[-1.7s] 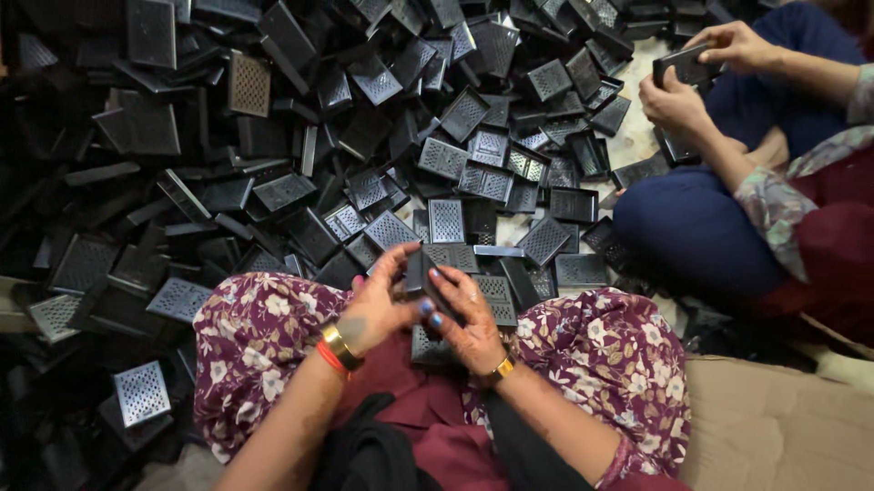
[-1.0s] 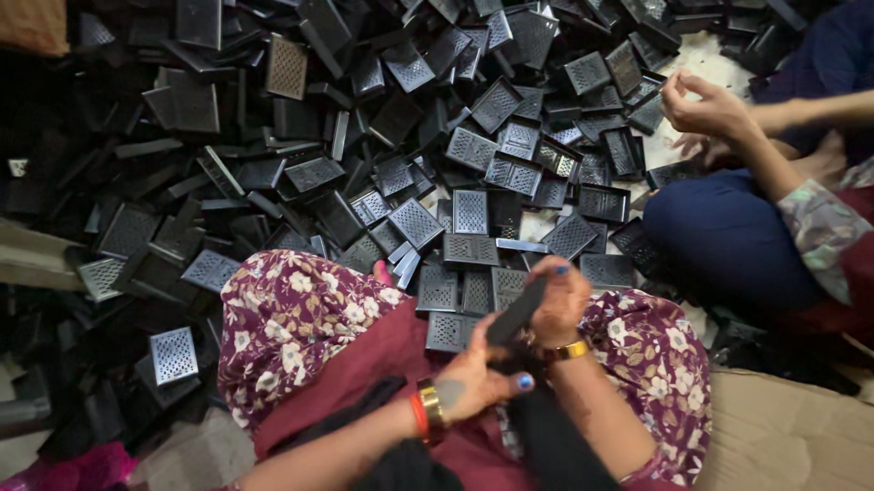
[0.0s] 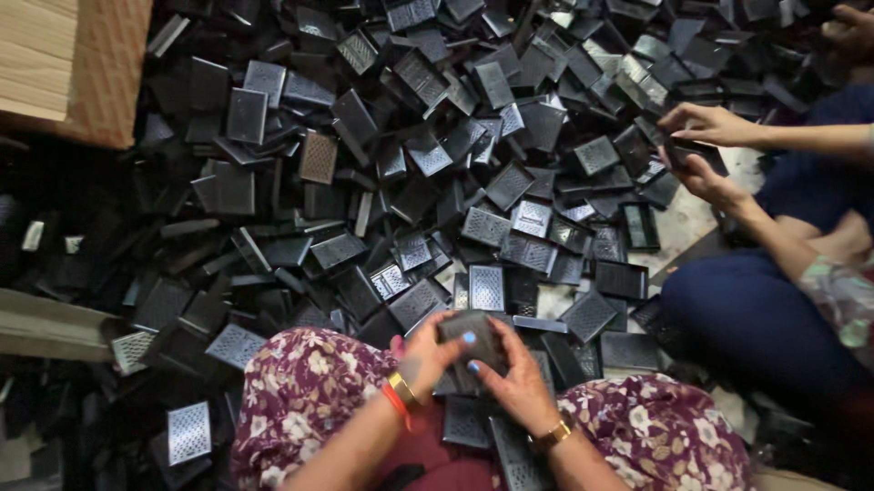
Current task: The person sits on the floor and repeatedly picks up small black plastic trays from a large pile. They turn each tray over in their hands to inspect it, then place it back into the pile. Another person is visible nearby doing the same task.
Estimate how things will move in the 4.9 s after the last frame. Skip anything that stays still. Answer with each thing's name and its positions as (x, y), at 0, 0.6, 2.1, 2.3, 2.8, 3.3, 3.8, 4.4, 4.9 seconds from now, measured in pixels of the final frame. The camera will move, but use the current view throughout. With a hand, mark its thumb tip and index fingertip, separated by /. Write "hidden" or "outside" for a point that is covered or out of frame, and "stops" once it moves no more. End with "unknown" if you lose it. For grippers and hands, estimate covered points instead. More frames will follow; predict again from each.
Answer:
black perforated plastic tray: (470, 344) (514, 468) (540, 466) (540, 466) hidden hidden hidden hidden hidden
black perforated plastic tray: hidden hidden (504, 380) (483, 380) (426, 284) (447, 329) (476, 346) (489, 322) (487, 299)
black perforated plastic tray: hidden hidden (476, 348) (483, 350) (414, 294) (404, 230) stops
black perforated plastic tray: hidden hidden hidden hidden hidden hidden (380, 264) (464, 346) (459, 304)
left hand: (466, 336)/(450, 312) (412, 294)/(401, 275) (453, 344)/(460, 322) (469, 352)/(470, 325) (384, 297)/(374, 274) (321, 276)/(299, 262) (373, 271)/(369, 247) (482, 345)/(483, 318) (463, 328)/(464, 286)
right hand: (479, 365)/(486, 325) (488, 399)/(483, 400) (499, 396)/(501, 322) (484, 403)/(491, 326) (434, 316)/(457, 260) (478, 316)/(459, 308) (510, 332)/(480, 322) (484, 331)/(506, 295) (483, 328)/(502, 294)

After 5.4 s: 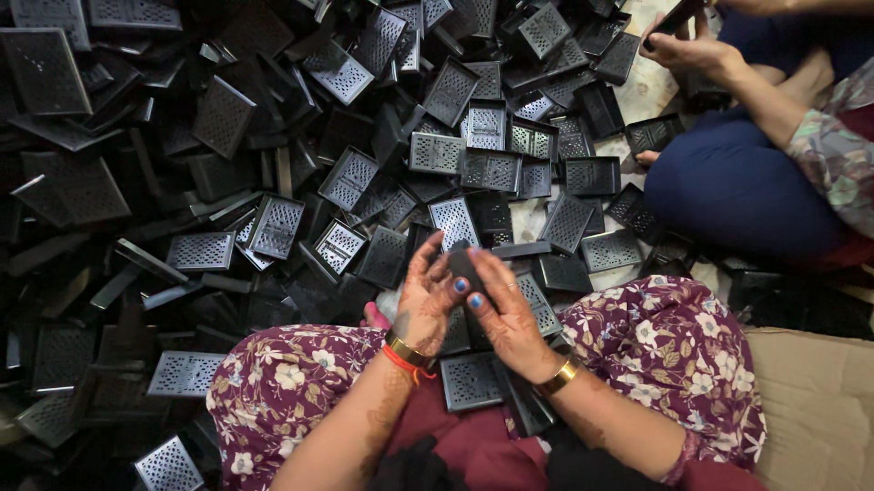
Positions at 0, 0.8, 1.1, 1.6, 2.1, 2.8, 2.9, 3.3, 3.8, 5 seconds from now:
black perforated plastic tray: (466, 273) (493, 277) (520, 420) (486, 392) stops
black perforated plastic tray: (455, 278) (491, 288) (519, 430) (502, 402) (502, 402) (502, 402) (502, 402) (502, 402) (502, 402) hidden
black perforated plastic tray: hidden hidden hidden (495, 297) (514, 308) (505, 307) (501, 301) (495, 305) (494, 301) (511, 391)
black perforated plastic tray: hidden hidden hidden hidden hidden hidden (315, 244) (462, 302) (466, 301) (510, 396)
left hand: (459, 285)/(440, 234) (400, 236)/(414, 230) (351, 256)/(325, 242) (392, 246)/(395, 223) (264, 241)/(269, 231) (267, 251)/(234, 202) (343, 279)/(294, 215) (510, 338)/(437, 263) (497, 327)/(437, 262) (177, 267)/(135, 274)
right hand: (470, 298)/(473, 253) (513, 295)/(516, 246) (522, 366)/(495, 343) (519, 310)/(499, 270) (574, 277)/(485, 267) (535, 281)/(483, 279) (525, 283)/(486, 268) (521, 325)/(498, 275) (521, 341)/(501, 281) (522, 391)/(503, 388)

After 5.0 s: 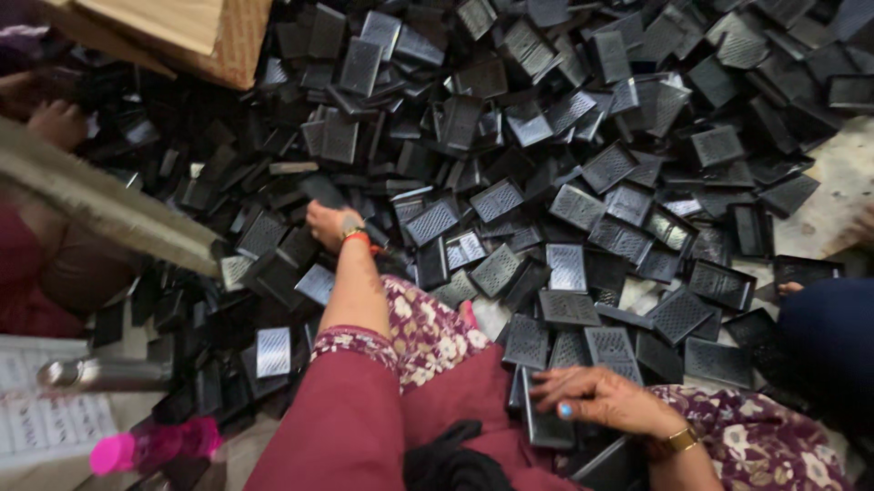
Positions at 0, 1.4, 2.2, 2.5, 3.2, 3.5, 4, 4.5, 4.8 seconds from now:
black perforated plastic tray: (549, 409) (541, 373) (537, 394) stops
black perforated plastic tray: (546, 412) (539, 374) (537, 396) stops
black perforated plastic tray: hidden hidden (602, 318) (591, 303) (558, 312) (562, 305) (565, 308) (562, 302) (569, 302)
black perforated plastic tray: hidden (322, 179) (564, 284) (568, 295) (552, 313) (555, 304) (559, 308) (556, 303) (564, 305)
left hand: (341, 204)/(316, 196) (347, 167)/(320, 177) (564, 291)/(565, 280) (568, 304)/(573, 288) (548, 309)/(566, 279) (557, 322)/(569, 284) (554, 318)/(558, 272) (552, 308)/(554, 272) (540, 280)/(543, 270)
right hand: (560, 413)/(542, 408) (577, 385)/(544, 387) (576, 342)/(622, 287) (576, 324)/(612, 285) (560, 314)/(587, 278) (561, 316)/(583, 282) (571, 312)/(586, 284) (553, 322)/(576, 282) (563, 321)/(586, 298)

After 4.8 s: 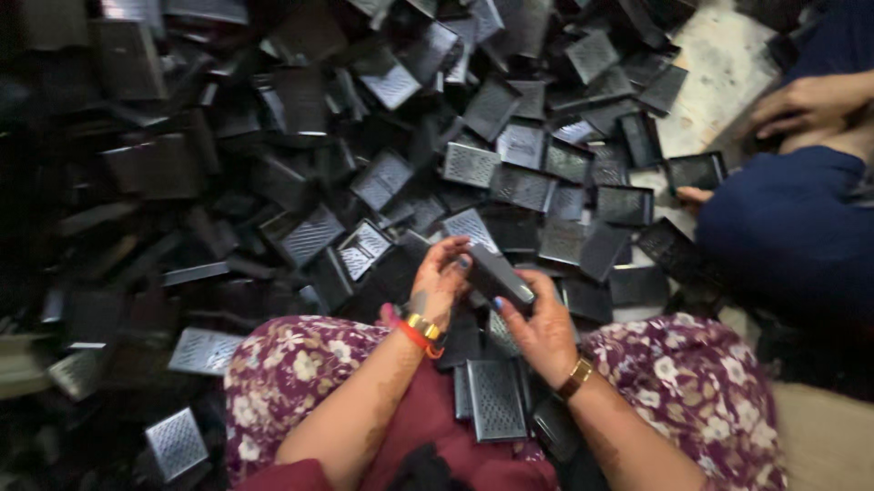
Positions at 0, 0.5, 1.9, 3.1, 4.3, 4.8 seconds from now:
black perforated plastic tray: (500, 277) (498, 309) (486, 345) stops
black perforated plastic tray: (496, 281) (495, 315) (489, 352) (489, 352) (489, 352) hidden
black perforated plastic tray: hidden hidden (485, 283) (528, 265) (520, 264) (511, 428)
left hand: (465, 260)/(465, 247) (445, 243)/(452, 236) (456, 270)/(451, 251) (513, 306)/(507, 244) (505, 267)/(498, 241) (403, 229)/(398, 220)
right hand: (500, 302)/(515, 270) (523, 305)/(517, 283) (501, 339)/(505, 265) (533, 289)/(525, 260) (554, 276)/(555, 255) (488, 361)/(466, 336)

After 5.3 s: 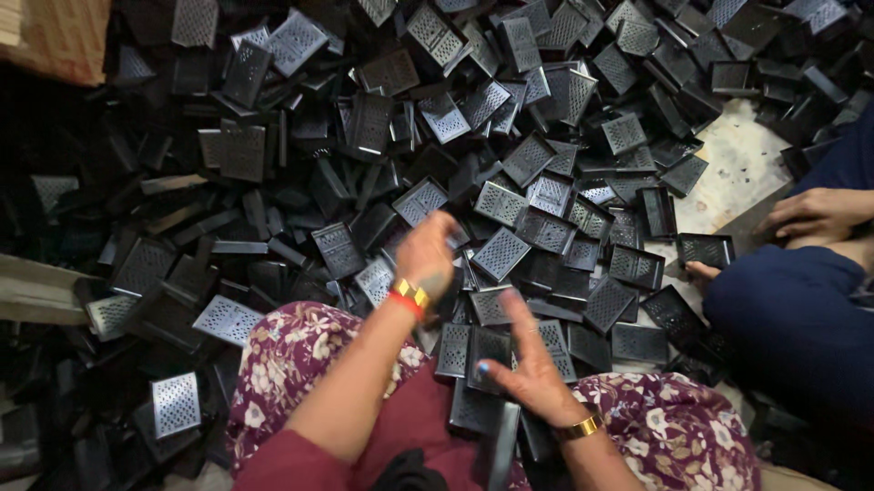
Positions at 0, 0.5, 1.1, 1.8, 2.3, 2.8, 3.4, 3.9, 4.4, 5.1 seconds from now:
black perforated plastic tray: (440, 245) (497, 322) (501, 316) (548, 312) (534, 285) (514, 275) (515, 281) (500, 399) (497, 412) (497, 412)
black perforated plastic tray: hidden hidden (315, 170) (481, 258) (518, 278) (508, 276) (511, 285) (500, 402) (493, 413) (493, 413)
black perforated plastic tray: hidden hidden hidden hidden (441, 231) (441, 231) (441, 231) (446, 234) (550, 300) (564, 288)
left hand: (448, 249)/(453, 235) (390, 214)/(385, 202) (333, 178)/(336, 180) (464, 253)/(472, 230) (514, 320)/(512, 264) (498, 296)/(496, 259) (491, 276)/(497, 270) (443, 249)/(421, 226) (510, 321)/(529, 303) (459, 240)/(449, 198)
right hand: (481, 369)/(501, 305) (485, 360)/(493, 296) (489, 358)/(497, 295) (542, 315)/(556, 285) (517, 314)/(545, 277) (507, 316)/(521, 280) (527, 310)/(539, 281) (509, 342)/(504, 357) (520, 323)/(531, 296) (548, 312)/(562, 282)

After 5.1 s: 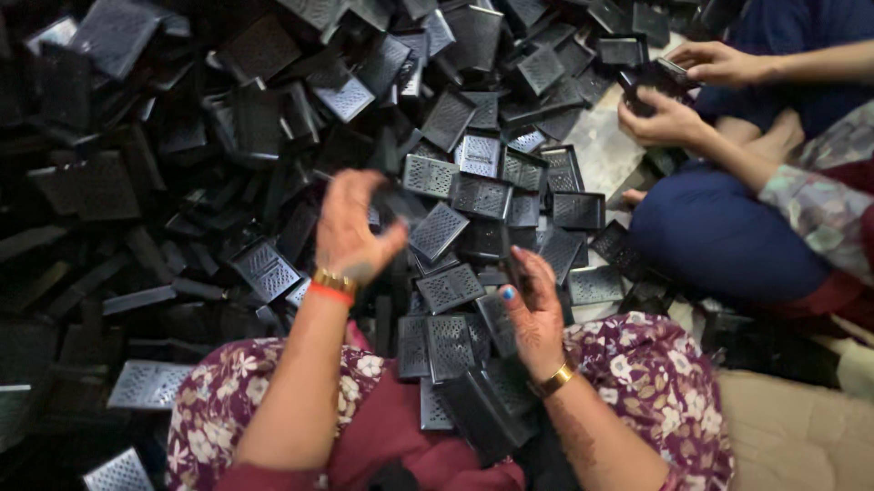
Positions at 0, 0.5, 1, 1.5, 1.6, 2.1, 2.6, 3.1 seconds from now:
black perforated plastic tray: (516, 273) (490, 271) (482, 272) (485, 265) (486, 265) (486, 262) (477, 265) (478, 263)
black perforated plastic tray: (396, 209) (451, 275) (451, 277) (455, 273) (455, 273) (460, 271) (467, 280) (475, 280)
left hand: (399, 231)/(376, 188) (447, 314)/(455, 248) (448, 312)/(459, 257) (452, 308)/(463, 257) (452, 307)/(465, 256) (451, 298)/(460, 247) (435, 257)/(445, 243) (459, 274)/(453, 257)
right hand: (507, 290)/(515, 253) (477, 316)/(475, 278) (476, 316)/(472, 282) (477, 315)/(473, 284) (482, 313)/(476, 282) (485, 310)/(478, 281) (475, 308)/(483, 263) (499, 281)/(504, 258)

